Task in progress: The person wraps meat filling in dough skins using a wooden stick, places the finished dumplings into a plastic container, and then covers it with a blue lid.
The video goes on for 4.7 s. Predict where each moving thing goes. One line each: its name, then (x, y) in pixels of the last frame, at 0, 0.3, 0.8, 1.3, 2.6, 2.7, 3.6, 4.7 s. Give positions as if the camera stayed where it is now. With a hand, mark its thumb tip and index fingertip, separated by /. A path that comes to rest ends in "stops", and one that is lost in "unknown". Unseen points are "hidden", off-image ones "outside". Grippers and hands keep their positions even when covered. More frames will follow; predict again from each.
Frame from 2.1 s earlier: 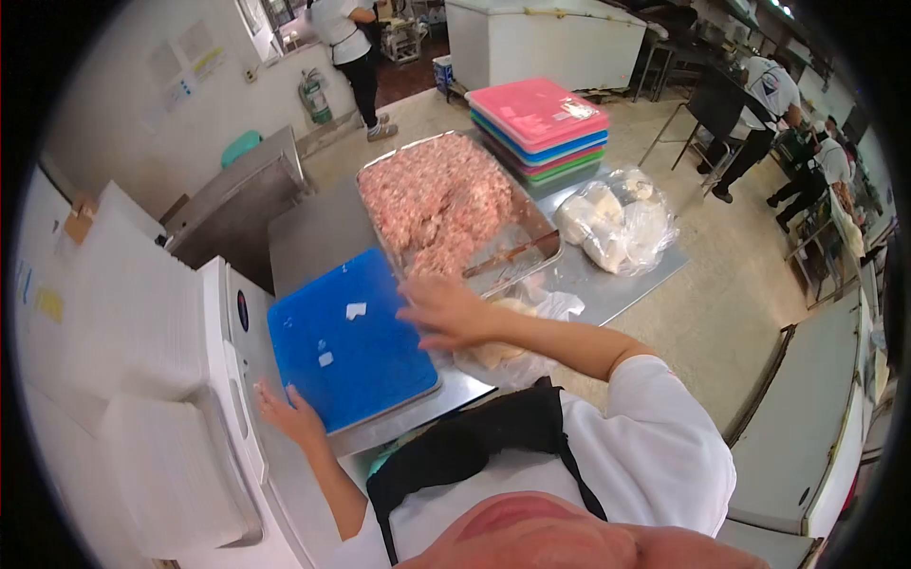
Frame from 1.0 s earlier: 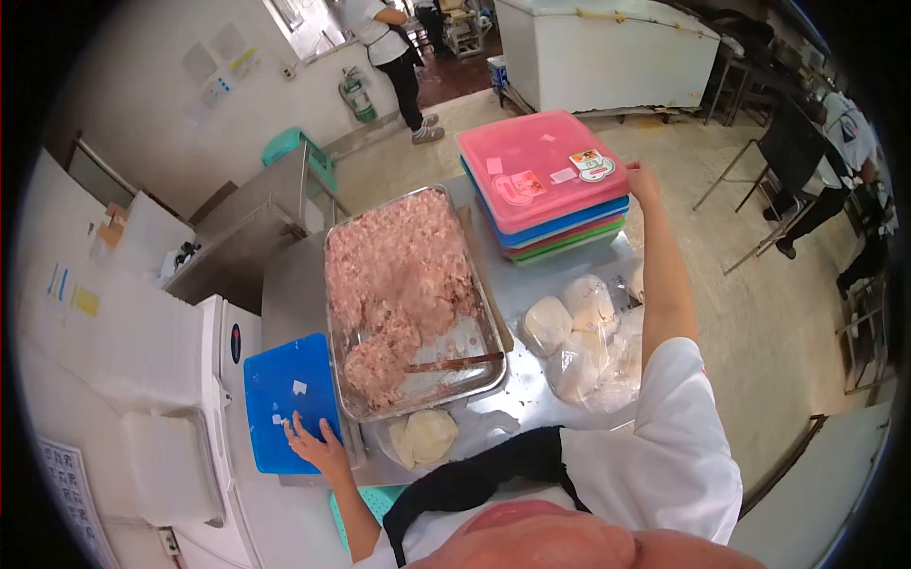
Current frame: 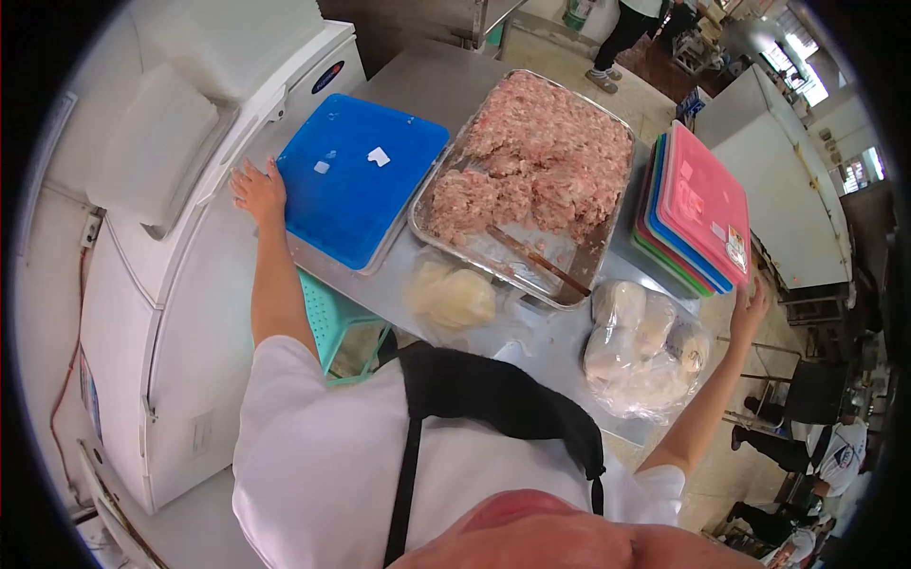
clear plastic container: hidden hidden hidden (158, 17) hidden outside (337, 168) (349, 169)
left hand: (273, 159)/(243, 160) (275, 146)/(248, 144) (112, 150)/(100, 143) unknown
right hand: (742, 285)/(757, 277) (675, 282)/(687, 267) (298, 255)/(293, 224) (297, 246)/(305, 223) (306, 233)/(316, 218) (333, 211)/(347, 200) (341, 238)/(375, 204) (504, 339)/(510, 335)

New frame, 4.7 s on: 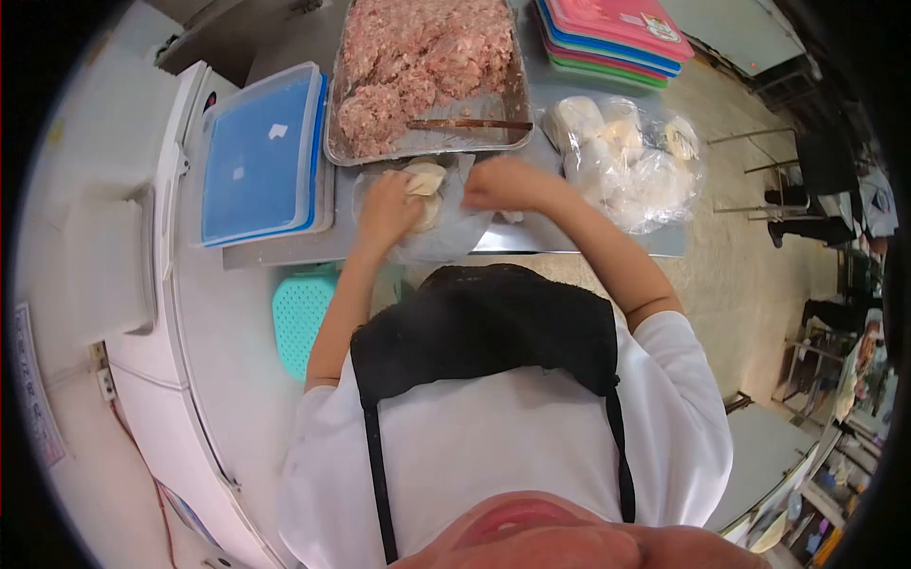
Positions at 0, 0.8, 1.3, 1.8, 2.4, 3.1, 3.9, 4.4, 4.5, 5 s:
flat wooden stick: (470, 124) (470, 124) (470, 124) (454, 126) (510, 22) (467, 101) hidden hidden hidden hidden
single dough skin: (424, 176) (425, 190) (422, 192) (408, 165) (353, 111) (338, 100) (329, 104) (338, 103) stops
left hand: (419, 208)/(410, 181) (425, 213)/(415, 196) (408, 198)/(403, 194) (388, 173)/(398, 161) (344, 107)/(347, 97) (324, 103)/(326, 95) (314, 109)/(319, 100) (331, 105)/(334, 97) stops
right hand: (472, 205)/(477, 199) (483, 161)/(478, 147) (482, 182)/(490, 181) (461, 128)/(463, 121) (529, 14)/(534, 18) (480, 89)/(481, 87) (411, 97)/(416, 94) (489, 81)/(504, 80) (475, 101)/(491, 100) (450, 78)/(457, 74)

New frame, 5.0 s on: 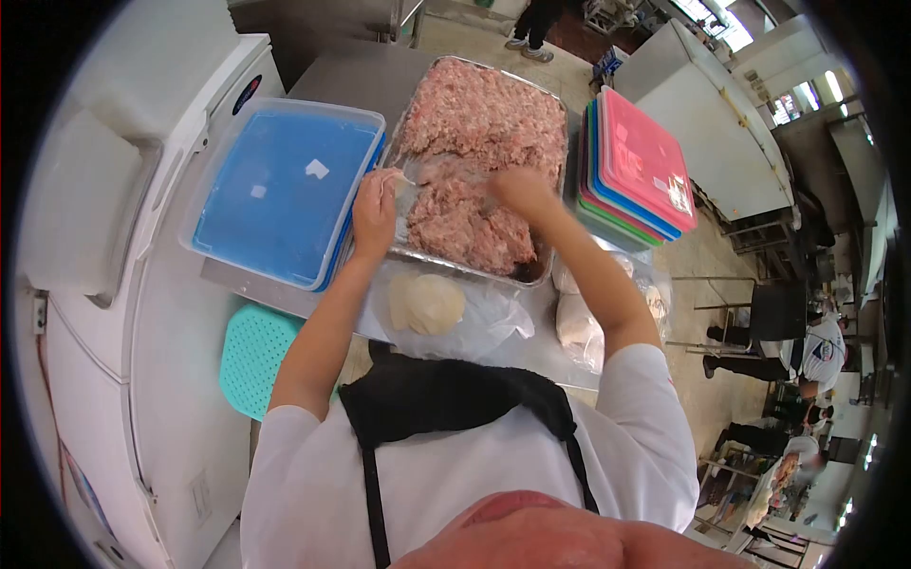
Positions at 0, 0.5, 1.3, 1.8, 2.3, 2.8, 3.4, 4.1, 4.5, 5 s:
flat wooden stick: hidden (540, 87) hidden hidden (518, 124) hidden hidden (495, 74) hidden hidden
right hand: (495, 192)/(501, 190) (559, 92)/(561, 94) (521, 109)/(525, 112) (521, 160)/(522, 158) (541, 125)/(541, 126) (499, 84)/(507, 86) (485, 206)/(484, 206) (509, 70)/(515, 72) (479, 91)/(485, 93) (498, 189)/(505, 189)

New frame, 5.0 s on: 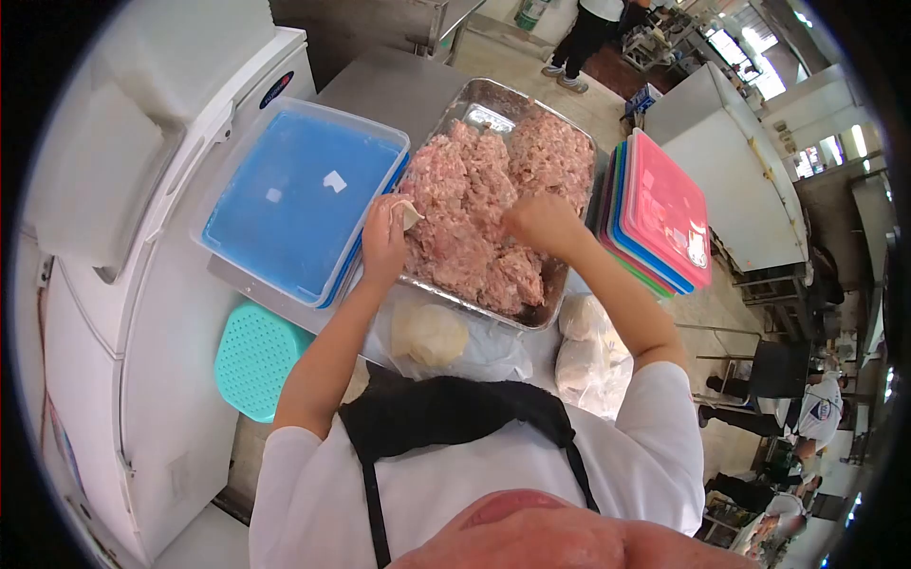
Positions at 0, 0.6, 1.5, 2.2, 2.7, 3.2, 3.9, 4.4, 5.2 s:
ground meat filling: (491, 211) (474, 205) (461, 195) (461, 195) (491, 208) (487, 230) (506, 246) (499, 217) (508, 229)
left hand: (398, 208)/(406, 201) (406, 219)/(409, 205) (410, 227)/(416, 209) (407, 224)/(415, 212) (404, 212)/(412, 204) (400, 210)/(406, 202) (401, 215)/(409, 204) (418, 218)/(420, 211) (417, 217)/(420, 207)
right hand: (516, 229)/(523, 228) (502, 125)/(509, 126) (435, 117)/(431, 106) (423, 106)/(426, 105) (518, 246)/(525, 243) (450, 160)/(454, 160) (531, 225)/(543, 224) (530, 245)/(536, 246) (541, 283)/(543, 280)

